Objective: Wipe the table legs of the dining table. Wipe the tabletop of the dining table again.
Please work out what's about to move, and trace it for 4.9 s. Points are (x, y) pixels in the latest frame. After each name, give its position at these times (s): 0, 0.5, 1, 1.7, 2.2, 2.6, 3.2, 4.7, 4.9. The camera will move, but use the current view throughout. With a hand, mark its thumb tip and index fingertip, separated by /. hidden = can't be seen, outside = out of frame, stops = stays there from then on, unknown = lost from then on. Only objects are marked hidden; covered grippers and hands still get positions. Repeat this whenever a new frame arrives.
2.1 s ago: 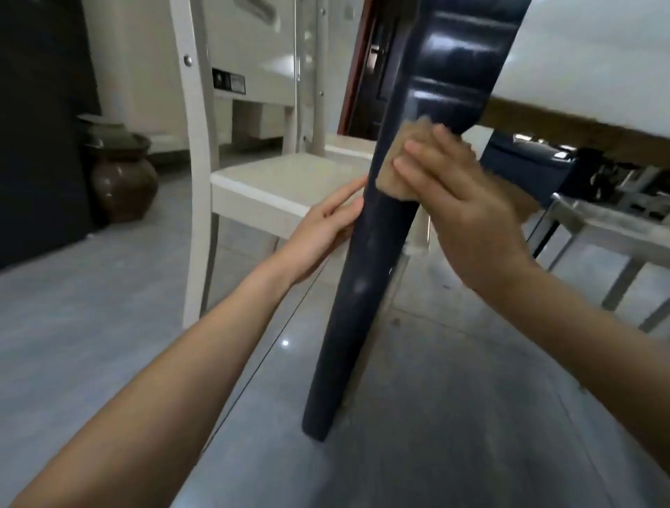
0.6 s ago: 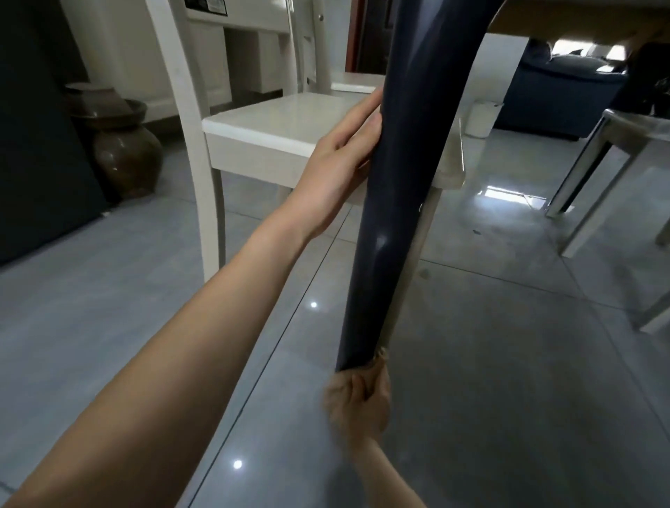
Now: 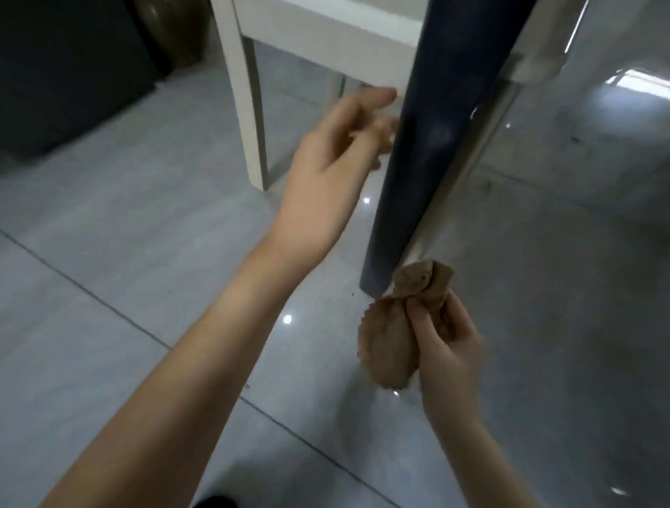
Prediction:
brown cleaning cloth: (400, 323) hidden hidden hidden hidden hidden hidden outside outside

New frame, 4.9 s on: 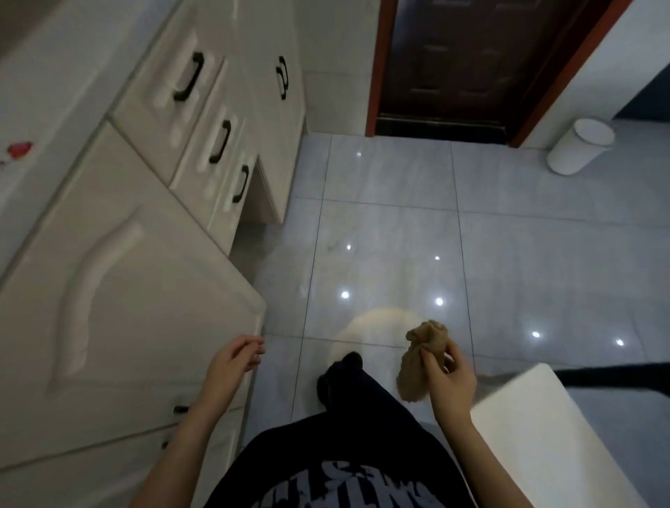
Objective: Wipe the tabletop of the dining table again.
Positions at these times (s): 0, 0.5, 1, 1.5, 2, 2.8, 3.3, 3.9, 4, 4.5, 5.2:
brown cleaning cloth: (420, 358) (442, 232) (515, 218) (631, 191) outside outside outside outside outside outside outside
left hand: (255, 344)/(266, 344) (289, 210)/(297, 212) (432, 110)/(437, 113) (543, 99)/(548, 102) outside outside outside outside outside outside outside
right hand: (426, 348)/(429, 334) (448, 230)/(452, 218) (527, 218)/(534, 218) (640, 193)/(648, 192) outside outside outside outside outside outside outside

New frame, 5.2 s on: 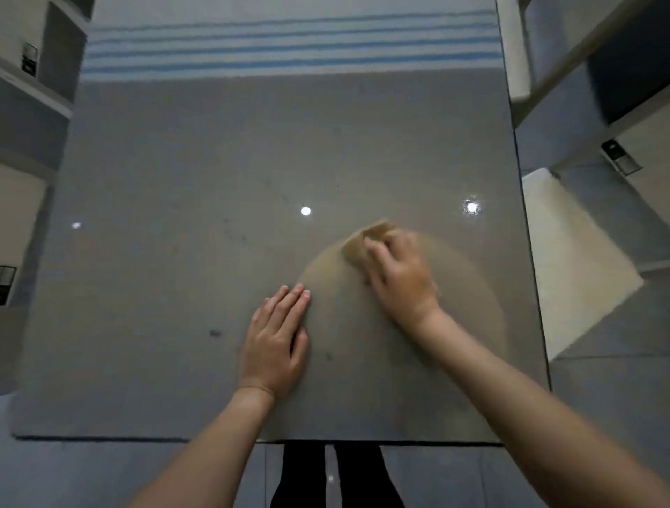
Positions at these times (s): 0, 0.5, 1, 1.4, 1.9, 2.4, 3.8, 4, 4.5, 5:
brown cleaning cloth: (366, 242) (391, 240) (477, 186) (398, 318) (457, 108) (403, 178) (356, 137) (399, 69) (304, 125) (194, 262)
right hand: (371, 257)/(373, 243) (390, 257)/(394, 243) (471, 194)/(485, 189) (401, 336)/(400, 317) (456, 115)/(466, 110) (410, 189)/(404, 174) (359, 148)/(354, 134) (393, 74)/(400, 71) (308, 130)/(304, 117) (207, 264)/(200, 261)

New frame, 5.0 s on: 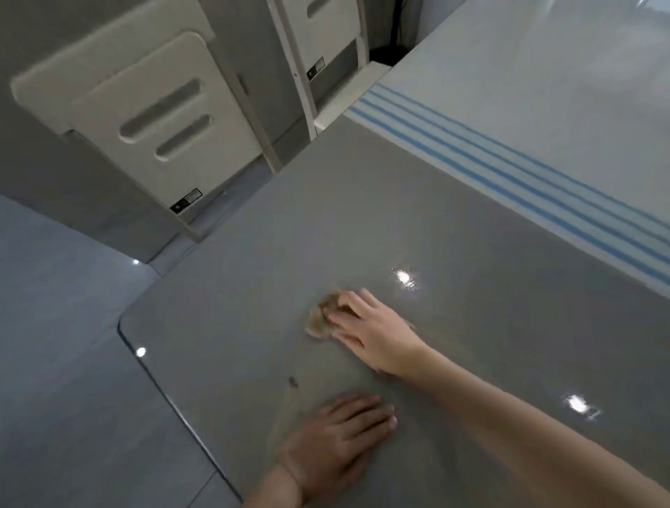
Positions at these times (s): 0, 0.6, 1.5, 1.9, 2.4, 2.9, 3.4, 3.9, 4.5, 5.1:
brown cleaning cloth: (327, 315) (293, 255) (435, 253) (411, 481) (526, 476) outside (335, 375) (296, 439) (255, 373) (313, 243)
left hand: (369, 456)/(394, 423) (367, 447)/(390, 415) (366, 454)/(391, 422) (367, 446)/(393, 417) (364, 451)/(392, 422) (254, 390)/(278, 351) (210, 340)/(226, 309) (212, 341)/(228, 310) stops
right hand: (335, 326)/(330, 317) (299, 268)/(300, 258) (431, 261)/(436, 246) outside/(406, 484) (511, 487)/(534, 473) outside/(418, 505) (329, 390)/(340, 367) (294, 462)/(302, 437) (246, 389)/(253, 364) (316, 252)/(315, 248)

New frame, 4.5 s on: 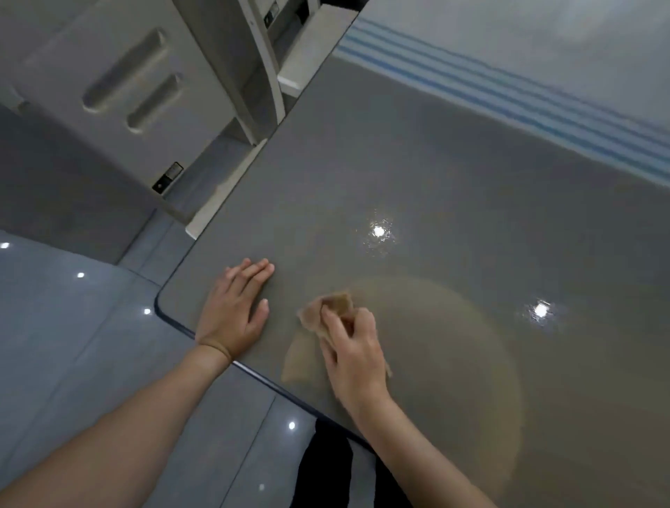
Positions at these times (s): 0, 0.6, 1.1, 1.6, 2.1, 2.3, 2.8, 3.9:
brown cleaning cloth: (326, 314) (349, 185) (397, 122) (280, 194) (327, 128) (310, 230) (352, 302) (440, 315)
right hand: (322, 330)/(321, 308) (352, 193)/(352, 189) (389, 121)/(398, 116) (289, 201)/(283, 193) (328, 138)/(329, 127) (313, 249)/(313, 228) (342, 317)/(359, 301) (422, 324)/(444, 321)

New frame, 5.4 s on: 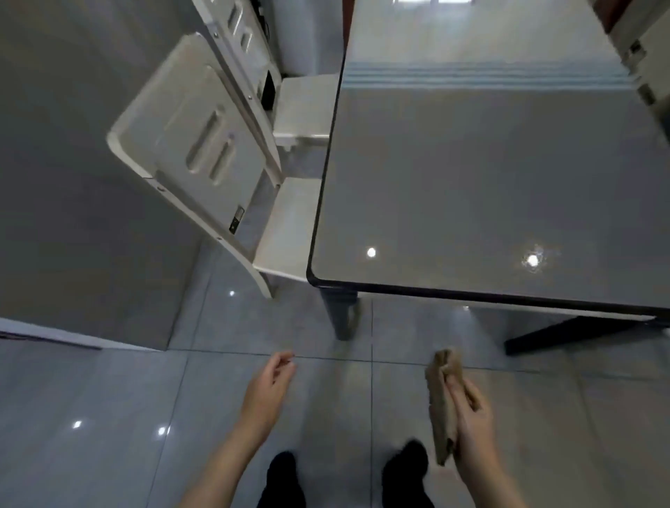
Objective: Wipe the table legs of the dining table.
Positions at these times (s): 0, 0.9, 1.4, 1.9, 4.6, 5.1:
brown cleaning cloth: (443, 403) (344, 326) (351, 306) (328, 319) (339, 345) (336, 339)
left hand: (293, 366)/(298, 357) (328, 306)/(336, 289) (325, 304)/(336, 287) (328, 294)/(337, 285) (331, 306)/(333, 294) (331, 305)/(335, 291)
right hand: (445, 370)/(436, 372) (349, 320)/(348, 313) (348, 304)/(358, 303) (329, 323)/(328, 315) (352, 340)/(347, 339) (341, 335)/(349, 335)

